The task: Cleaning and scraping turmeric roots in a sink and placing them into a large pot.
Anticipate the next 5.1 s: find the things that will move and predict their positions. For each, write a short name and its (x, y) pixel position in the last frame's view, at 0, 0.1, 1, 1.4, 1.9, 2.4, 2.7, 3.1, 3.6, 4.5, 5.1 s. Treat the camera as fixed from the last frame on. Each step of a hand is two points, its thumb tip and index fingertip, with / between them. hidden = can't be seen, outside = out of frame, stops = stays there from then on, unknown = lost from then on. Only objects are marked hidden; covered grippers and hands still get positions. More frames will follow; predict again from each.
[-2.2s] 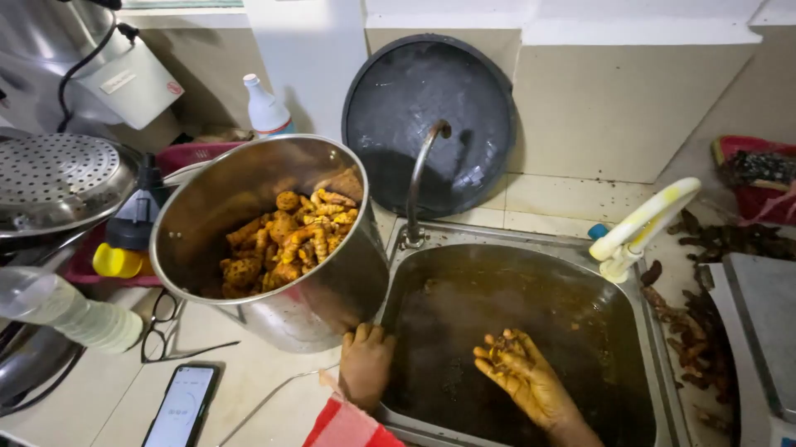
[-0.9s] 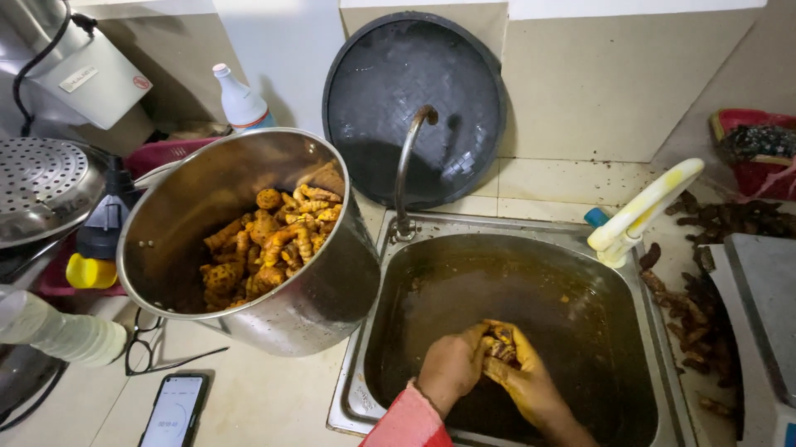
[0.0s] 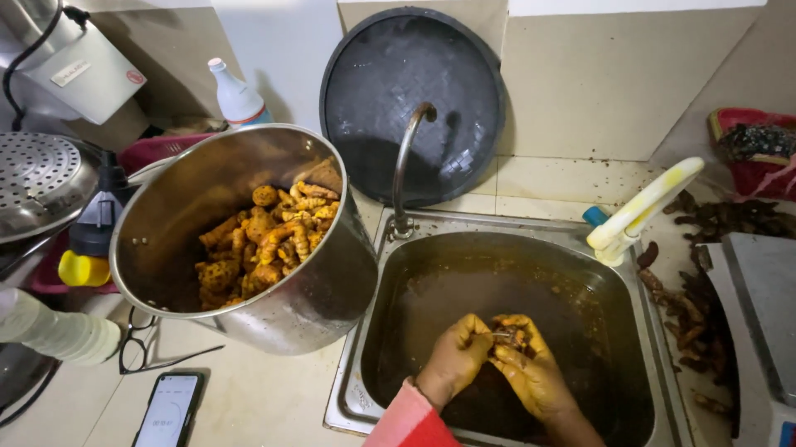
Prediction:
knobby turmeric root: (510, 339) (510, 340) (500, 343) (496, 345) (497, 348) (499, 355) (501, 347) (508, 336) (501, 348) stops
thin metal scraping tool: (500, 334) (500, 341) (483, 329) (476, 324) (478, 329) (480, 333) (481, 336) hidden hidden (489, 326) hidden
left hand: (487, 336)/(483, 344) (491, 341)/(484, 350) (433, 350)/(437, 357) (465, 329)/(469, 341) (482, 337)/(473, 349) (479, 341)/(467, 345) (477, 340)/(477, 349) (475, 335)/(487, 334) (467, 328)/(477, 313) (486, 331)/(480, 342) (489, 339)/(489, 332)
right hand: (500, 351)/(506, 325) (500, 352)/(504, 326) (527, 363)/(521, 353) (501, 347)/(495, 328) (490, 355)/(490, 332) (486, 347)/(486, 339) (490, 339)/(490, 334) (488, 330)/(493, 328) (518, 317)/(499, 331) (528, 315)/(497, 317) (495, 351)/(490, 326)

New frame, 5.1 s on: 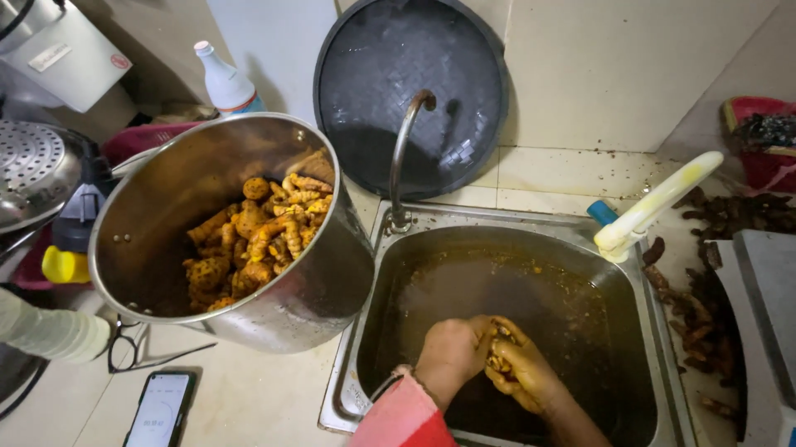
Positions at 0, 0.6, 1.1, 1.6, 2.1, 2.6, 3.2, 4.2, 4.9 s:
left hand: (488, 338)/(488, 331) (484, 322)/(475, 340) (488, 328)/(489, 337) (486, 328)/(478, 339) (481, 334)/(474, 329) (499, 342)/(493, 329) (461, 348)/(473, 341) (482, 322)/(475, 330) (498, 336)/(508, 333)
right hand: (494, 349)/(488, 324) (488, 347)/(494, 315) (487, 356)/(495, 317) (491, 351)/(498, 318) (482, 362)/(489, 320) (493, 375)/(486, 326) (485, 355)/(480, 332) (493, 349)/(492, 307) (496, 341)/(502, 326)

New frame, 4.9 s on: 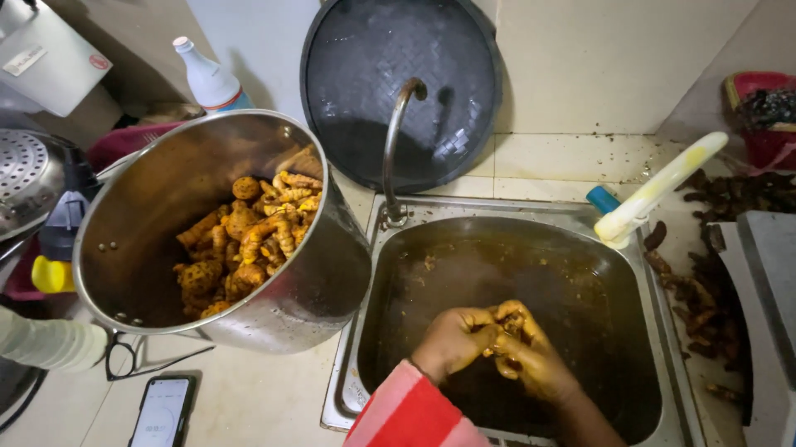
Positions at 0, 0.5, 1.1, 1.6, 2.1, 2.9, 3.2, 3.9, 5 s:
knobby turmeric root: (510, 333) (513, 336) (505, 339) (499, 342) (499, 343) (500, 332) stops
thin metal scraping tool: hidden hidden hidden (481, 319) (477, 311) (471, 300) (478, 323) hidden hidden
left hand: (497, 330)/(507, 327) (493, 327)/(492, 342) (437, 316)/(440, 313) (470, 319)/(465, 334) (483, 332)/(488, 334) (461, 301)/(467, 310) (468, 323)/(461, 334) (467, 336)/(464, 331) (476, 328)/(470, 333)
right hand: (495, 335)/(501, 319) (498, 331)/(507, 328) (531, 355)/(536, 330) (507, 345)/(485, 314) (494, 350)/(487, 318) (478, 348)/(484, 322) (475, 345)/(491, 321) (471, 352)/(482, 319) (481, 350)/(484, 315)

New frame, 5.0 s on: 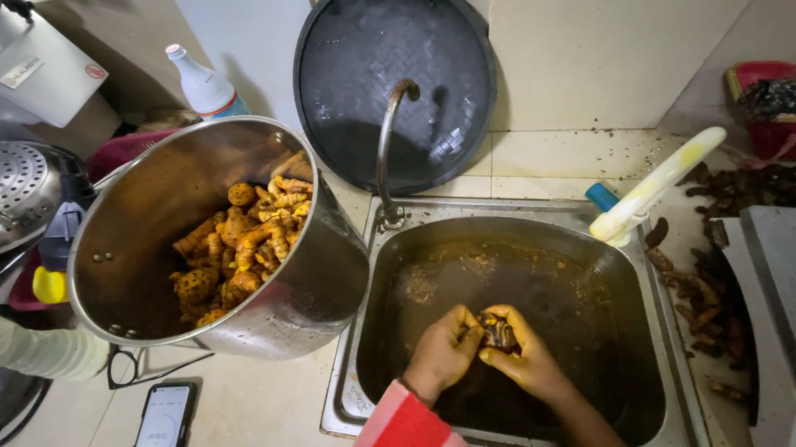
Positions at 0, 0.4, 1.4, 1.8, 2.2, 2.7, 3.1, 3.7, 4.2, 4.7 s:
knobby turmeric root: (498, 332) (500, 328) (505, 322) (510, 320) (510, 320) (507, 326) (506, 325) (512, 324) (513, 322) (496, 326)
left hand: (477, 330)/(471, 335) (479, 332)/(473, 336) (488, 318)/(483, 325) (488, 311)/(487, 319) (487, 317)/(485, 324) (489, 321)/(488, 328) (489, 323)/(498, 312) (497, 330)/(502, 312) (433, 326)/(435, 327) (478, 318)/(481, 315)
right hand: (483, 353)/(485, 317) (488, 342)/(489, 312) (493, 331)/(496, 304) (496, 330)/(503, 298) (501, 331)/(501, 299) (488, 344)/(496, 301) (493, 341)/(503, 310) (492, 334)/(498, 307) (503, 332)/(511, 305) (484, 344)/(493, 314)

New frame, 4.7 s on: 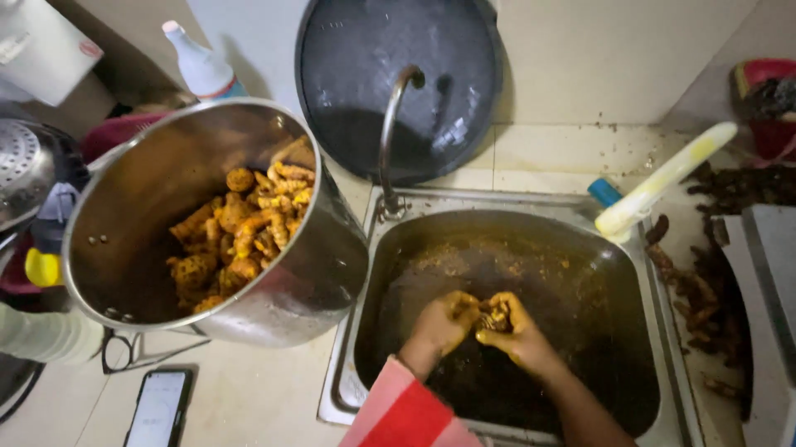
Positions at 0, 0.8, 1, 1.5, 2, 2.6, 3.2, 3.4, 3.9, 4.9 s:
knobby turmeric root: (493, 318) (506, 319) (506, 320) (507, 318) (497, 324) (490, 324) (473, 329) (465, 330) (471, 340) (501, 352)
left hand: (474, 310)/(478, 307) (487, 309)/(491, 313) (491, 313)/(487, 320) (491, 312)/(493, 305) (483, 297)/(482, 305) (461, 301)/(473, 315) (463, 315)/(468, 317) (462, 314)/(467, 313) (477, 324)/(475, 311) (485, 331)/(450, 305)
right hand: (479, 336)/(490, 307) (487, 334)/(492, 304) (486, 336)/(492, 304) (489, 334)/(495, 298) (483, 341)/(488, 297) (504, 328)/(496, 303) (499, 330)/(484, 317) (483, 331)/(479, 320) (494, 334)/(495, 340) (496, 359)/(492, 321)

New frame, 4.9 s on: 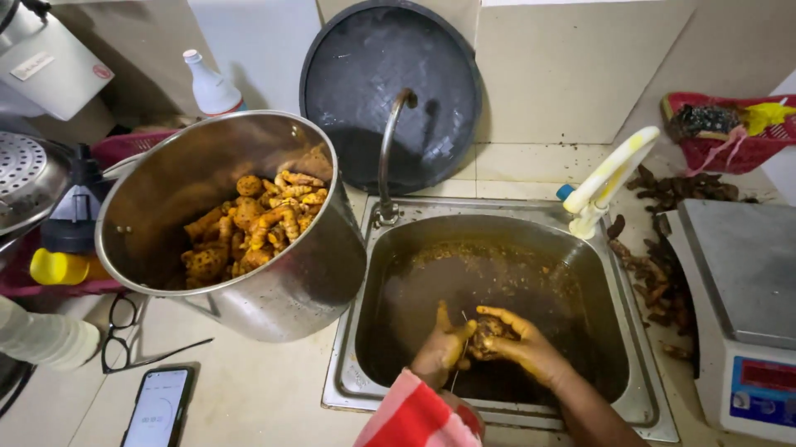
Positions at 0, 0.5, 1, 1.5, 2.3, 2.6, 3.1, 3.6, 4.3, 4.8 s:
knobby turmeric root: (489, 337) (497, 324) (500, 327) (504, 324) (499, 328) (503, 329) (502, 329) (507, 327) (502, 330) (512, 325)
thin metal scraping tool: (465, 325) (461, 308) hidden hidden hidden hidden hidden hidden hidden hidden
left hand: (474, 321)/(440, 303) (454, 315)/(457, 296) (483, 334)/(479, 341) (484, 330)/(490, 331) (480, 320)/(478, 330) (486, 328)/(484, 339) (490, 329)/(492, 330) (490, 324)/(493, 330) (485, 326)/(488, 333) (500, 314)/(496, 323)
right hand: (485, 342)/(479, 311) (489, 340)/(491, 310) (487, 341)/(488, 317) (485, 339)/(493, 312) (483, 343)/(488, 317) (492, 348)/(490, 319) (491, 350)/(493, 320) (491, 344)/(497, 320) (485, 343)/(493, 322) (493, 328)/(506, 314)

